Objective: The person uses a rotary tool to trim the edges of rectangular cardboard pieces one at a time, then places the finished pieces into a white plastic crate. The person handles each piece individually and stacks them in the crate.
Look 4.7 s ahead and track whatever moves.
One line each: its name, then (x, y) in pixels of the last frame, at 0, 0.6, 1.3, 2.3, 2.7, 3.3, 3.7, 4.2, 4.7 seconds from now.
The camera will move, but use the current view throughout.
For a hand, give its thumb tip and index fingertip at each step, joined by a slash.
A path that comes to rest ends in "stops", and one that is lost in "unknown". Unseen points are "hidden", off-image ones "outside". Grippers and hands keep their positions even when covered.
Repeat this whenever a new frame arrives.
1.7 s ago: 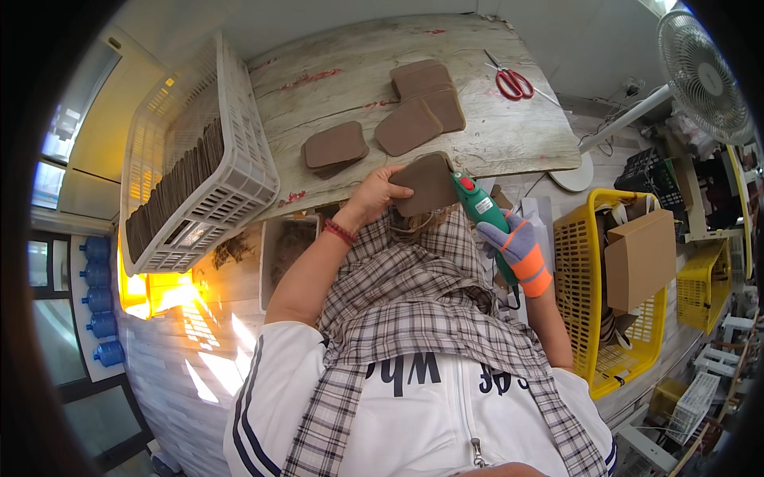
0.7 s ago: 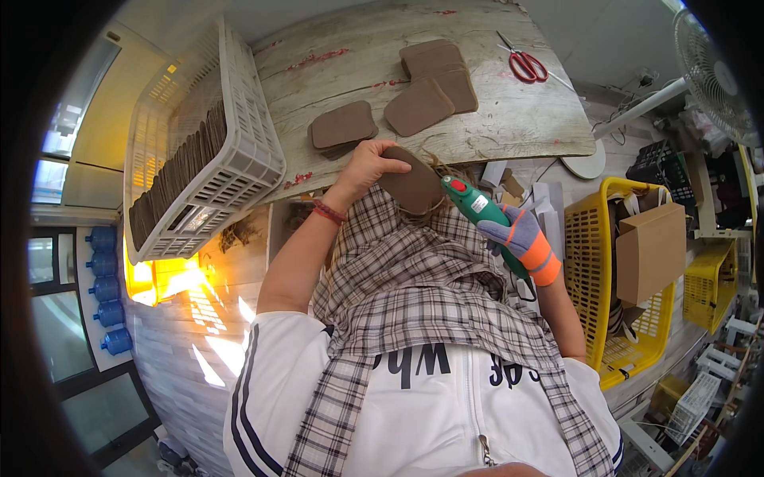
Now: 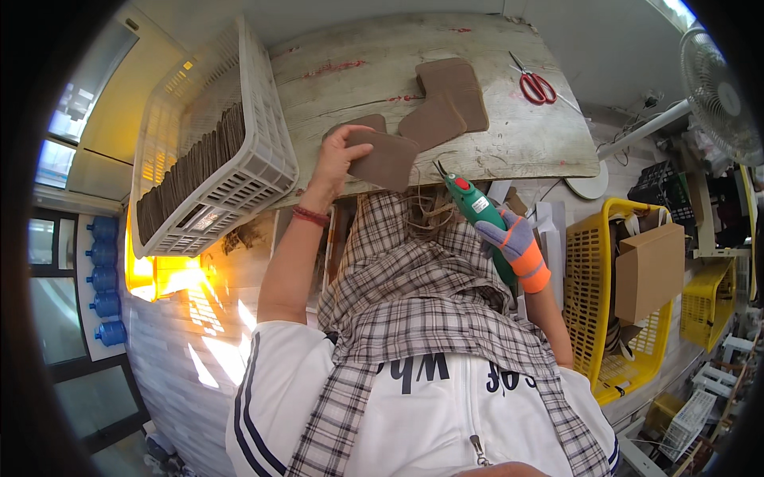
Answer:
green electric trimming tool: (477, 207) (502, 217) (506, 200) (524, 186) (520, 199) (502, 210) (495, 220) (484, 227) (466, 208)
brown rounded cardboard piece: (382, 159) (348, 136) stops
brown rounded cardboard piece: (431, 123) (436, 123) (452, 116) (480, 150) (461, 154) (447, 188) (425, 185) (425, 197) (427, 216)
left hand: (371, 149)/(371, 133) (426, 138)/(415, 108) (451, 128)/(448, 118) (479, 165)/(480, 149) (450, 166)/(453, 151) (434, 190)/(439, 171) (415, 178)/(415, 169) (424, 186)/(426, 177) (429, 197)/(434, 184)
right hand: (477, 225)/(480, 223) (501, 229)/(502, 232) (501, 216)/(503, 212) (517, 203)/(517, 204) (517, 220)/(518, 218) (499, 227)/(500, 224) (497, 238)/(498, 237) (486, 245)/(489, 242) (468, 229)/(471, 223)

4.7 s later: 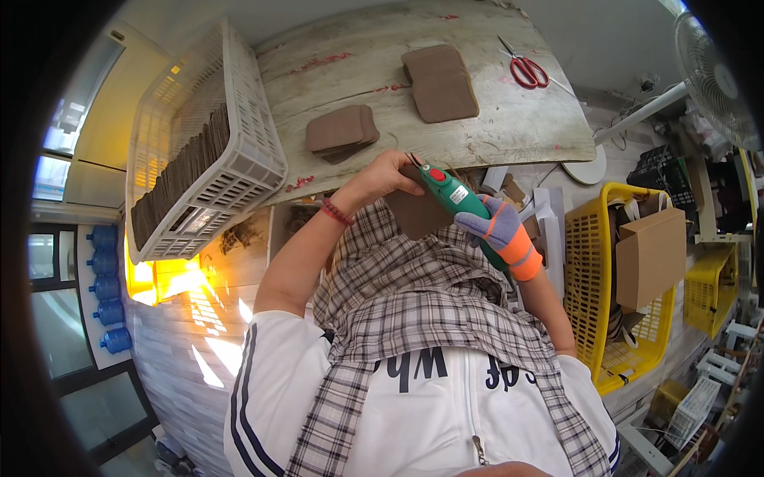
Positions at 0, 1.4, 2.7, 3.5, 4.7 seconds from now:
green electric trimming tool: (458, 197) (494, 186) (510, 189) (487, 201) (458, 193)
brown rounded cardboard piece: (419, 206) (337, 127) stops
brown rounded cardboard piece: (445, 98) (425, 106) (442, 143) (420, 183) (416, 202)
left hand: (420, 186)/(425, 173) (428, 119)/(418, 110) (429, 153)/(431, 134) (407, 181)/(412, 166) (412, 184)/(417, 174)
right hand: (461, 218)/(464, 212) (489, 200)/(493, 200) (508, 206)/(510, 204) (490, 218)/(492, 217) (462, 213)/(466, 208)

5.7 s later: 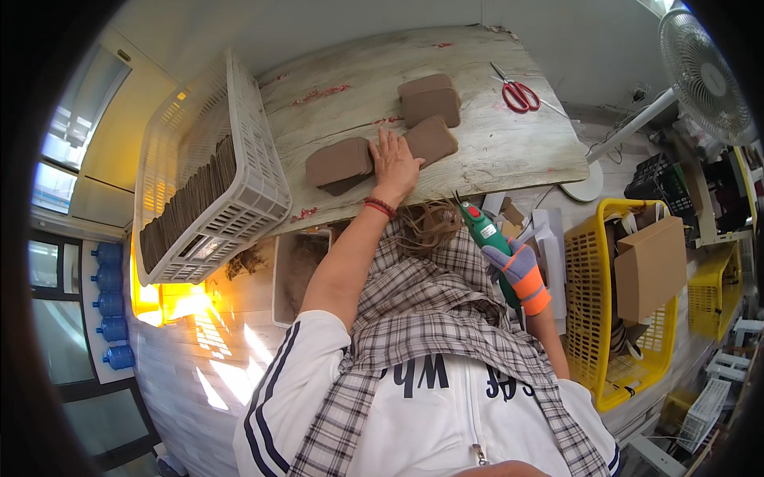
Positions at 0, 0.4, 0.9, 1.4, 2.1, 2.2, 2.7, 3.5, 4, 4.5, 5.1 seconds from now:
green electric trimming tool: (486, 234) (493, 233) (494, 216) (504, 204) (498, 226) (493, 228) (487, 228) (483, 240) (481, 243) (473, 239) (476, 238)
brown rounded cardboard piece: (427, 142) (432, 157) (440, 142) (460, 168) (431, 186) (431, 193) (425, 214) (408, 206) (414, 213) (421, 229) (402, 210)
left hand: (420, 160)/(402, 133) (427, 167)/(415, 156) (442, 156)/(434, 144) (461, 181)/(460, 167) (420, 192)/(426, 174) (419, 197)/(426, 180) (412, 214)/(419, 200) (398, 194)/(399, 184) (406, 201)/(410, 193) (419, 216)/(424, 208) (395, 197)/(399, 190)
right hand: (486, 248)/(490, 249) (492, 247)/(495, 248) (489, 232)/(493, 231) (499, 219)/(500, 221) (497, 245)/(501, 237) (492, 247)/(497, 239) (486, 245)/(489, 243) (486, 257)/(490, 261) (484, 260)/(487, 260) (477, 257)/(480, 254) (477, 255)/(482, 249)

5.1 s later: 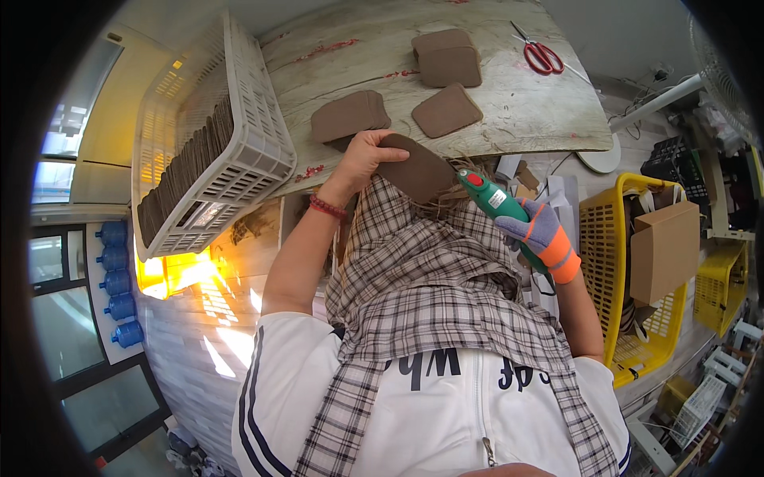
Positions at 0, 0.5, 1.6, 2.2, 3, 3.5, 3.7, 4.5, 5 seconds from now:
green electric trimming tool: (494, 202) (501, 187) (507, 176) (511, 169) (526, 165) (527, 175) (521, 187) (503, 194) (492, 203)
brown rounded cardboard piece: (415, 168) (355, 115) (341, 112) stops
brown rounded cardboard piece: (446, 111) (446, 111) (444, 99) (461, 108) (466, 128) (461, 137) (453, 145) (432, 169) (429, 176)
left hand: (407, 154)/(411, 147) (346, 111)/(343, 100) (440, 112)/(433, 102) (462, 123)/(455, 111) (458, 143)/(453, 126) (450, 151)/(449, 131) (437, 152)/(441, 132) (418, 160)/(419, 148) (424, 161)/(426, 153)
right hand: (496, 220)/(501, 214) (499, 204)/(501, 200) (502, 191)/(506, 193) (505, 182)/(508, 184) (524, 182)/(524, 187) (524, 193)/(525, 194) (519, 205)/(522, 202) (506, 211)/(507, 211) (495, 220)/(498, 217)

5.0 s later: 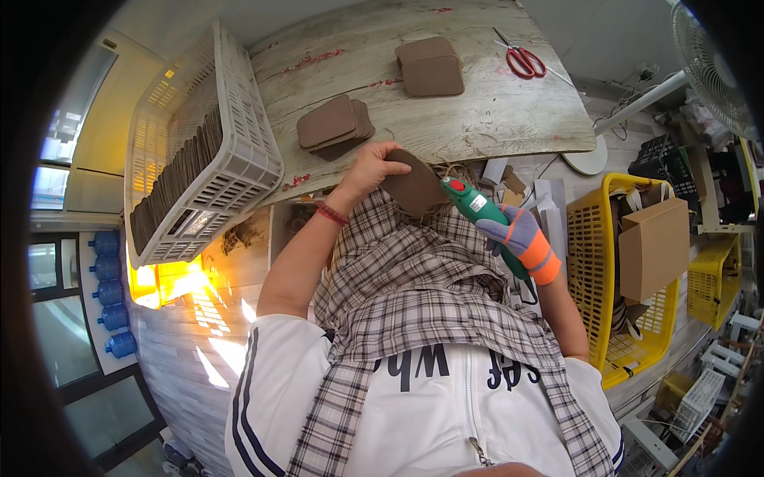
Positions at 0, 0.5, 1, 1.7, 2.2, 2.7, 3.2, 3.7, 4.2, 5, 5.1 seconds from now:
green electric trimming tool: (476, 207) (461, 195) (495, 187) (499, 194) (498, 204) (492, 181) (499, 183) (515, 177) (512, 200) (492, 209) (491, 210)
brown rounded cardboard piece: (413, 182) (417, 204) (330, 117) stops
brown rounded cardboard piece: (432, 75) (432, 75) (432, 75) (437, 121) (432, 133) (412, 101) (444, 115) (465, 143) (441, 154) (421, 182) (414, 178)
stack of brown cardboard pieces: (430, 67) (430, 67) (430, 67) (439, 93) (413, 101) stops
left hand: (408, 167)/(411, 160) (418, 184)/(426, 171) (330, 98)/(320, 76) (432, 89)/(416, 72) (423, 143)/(415, 122) (419, 120)/(412, 106) (448, 134)/(442, 118) (466, 162)/(465, 144) (429, 165)/(433, 143) (407, 181)/(411, 167) (403, 173)/(403, 161)
right hand: (479, 223)/(483, 221) (462, 214)/(468, 210) (493, 201)/(495, 201) (497, 212)/(500, 213) (494, 219)/(498, 222) (485, 199)/(492, 200) (492, 203)/(497, 202) (505, 195)/(510, 196) (508, 222)/(513, 214) (489, 229)/(494, 224) (489, 230)/(493, 226)

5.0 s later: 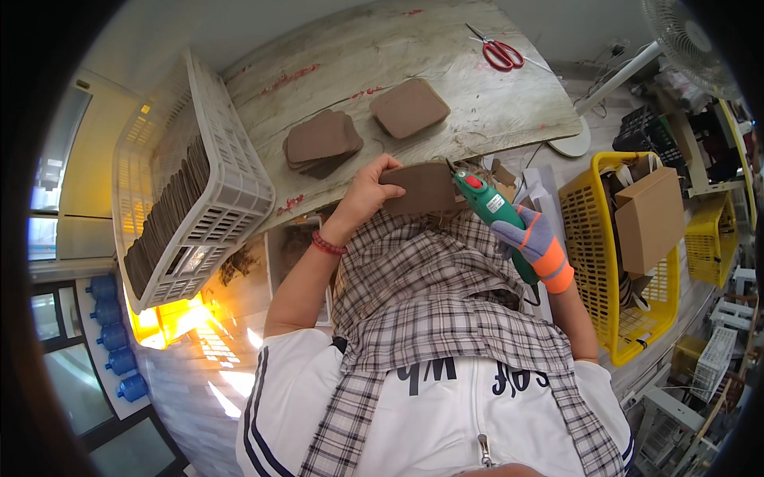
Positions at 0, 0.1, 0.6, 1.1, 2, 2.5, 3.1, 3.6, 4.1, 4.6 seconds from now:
green electric trimming tool: (492, 206) (491, 208) (481, 219) (475, 220) (484, 201) (469, 212) (462, 201) (490, 197) (498, 195) (504, 178)
brown rounded cardboard piece: (418, 188) (411, 186) (404, 196) (420, 213) (353, 160) (392, 181) (378, 169) (311, 139) stops
brown rounded cardboard piece: (411, 106) (411, 106) (411, 106) (411, 106) (411, 106) (411, 106) (411, 106) (411, 106) (439, 115) (448, 90)
left hand: (403, 189)/(406, 175) (398, 182)/(397, 169) (397, 182)/(398, 174) (415, 200)/(420, 180) (335, 150)/(325, 108) (385, 173)/(393, 119) (358, 156)/(357, 116) (391, 118)/(377, 94) (420, 133)/(409, 129) (440, 112)/(429, 99)
right hand: (493, 227)/(496, 221) (493, 228)/(496, 223) (487, 236)/(489, 231) (479, 238)/(484, 229) (486, 227)/(487, 212) (469, 242)/(481, 213) (463, 227)/(472, 206) (487, 217)/(493, 209) (495, 213)/(500, 210) (499, 197)/(501, 195)

